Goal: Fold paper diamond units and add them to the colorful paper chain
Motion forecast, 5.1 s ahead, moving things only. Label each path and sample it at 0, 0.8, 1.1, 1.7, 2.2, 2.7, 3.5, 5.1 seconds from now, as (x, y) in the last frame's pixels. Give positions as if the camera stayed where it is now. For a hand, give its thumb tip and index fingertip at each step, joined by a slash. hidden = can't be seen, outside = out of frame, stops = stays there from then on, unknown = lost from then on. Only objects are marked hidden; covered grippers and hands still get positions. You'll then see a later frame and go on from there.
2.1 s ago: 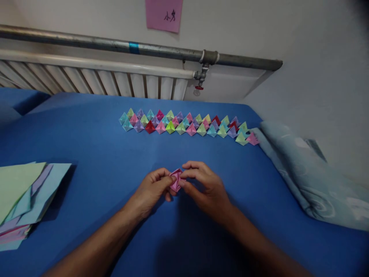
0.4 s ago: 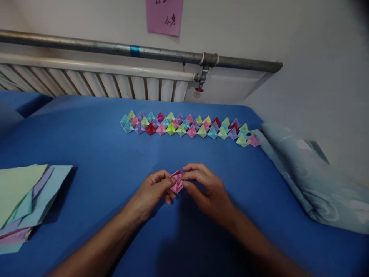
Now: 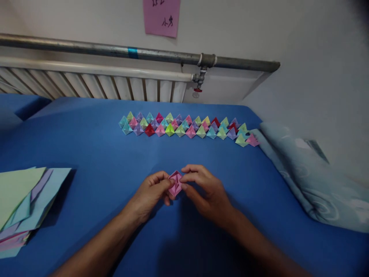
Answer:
right hand: (185, 183)/(179, 182) (188, 186)/(176, 184) (188, 185)/(177, 183) (187, 186)/(177, 183) (187, 187)/(176, 184) (189, 185)/(179, 186) (209, 176)/(206, 175) unknown

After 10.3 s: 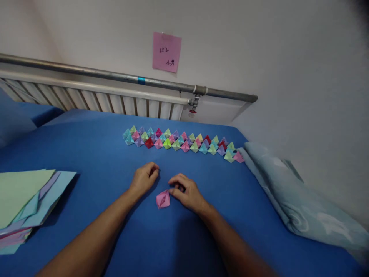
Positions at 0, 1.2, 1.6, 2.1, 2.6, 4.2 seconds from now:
pink folded paper diamond unit: (163, 199) (196, 180) stops
left hand: (158, 169)/(159, 170) (165, 179)/(165, 180) stops
right hand: (171, 189)/(169, 185) (205, 186)/(201, 184) (202, 183)/(200, 187) (199, 188)/(197, 180) (189, 184)/(194, 177) (203, 176)/(201, 177)

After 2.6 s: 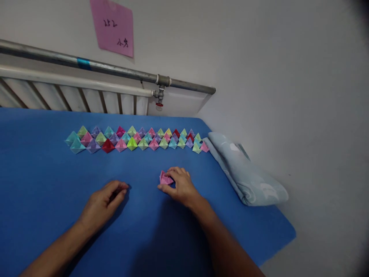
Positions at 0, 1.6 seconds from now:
right hand: (158, 186)/(163, 177) (171, 175)/(169, 176)

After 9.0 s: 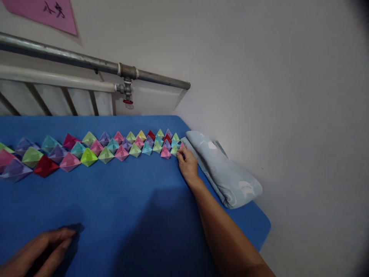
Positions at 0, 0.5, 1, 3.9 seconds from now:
right hand: (179, 153)/(175, 153) (181, 157)/(178, 155) (154, 176)/(150, 177) (65, 257)/(62, 258)

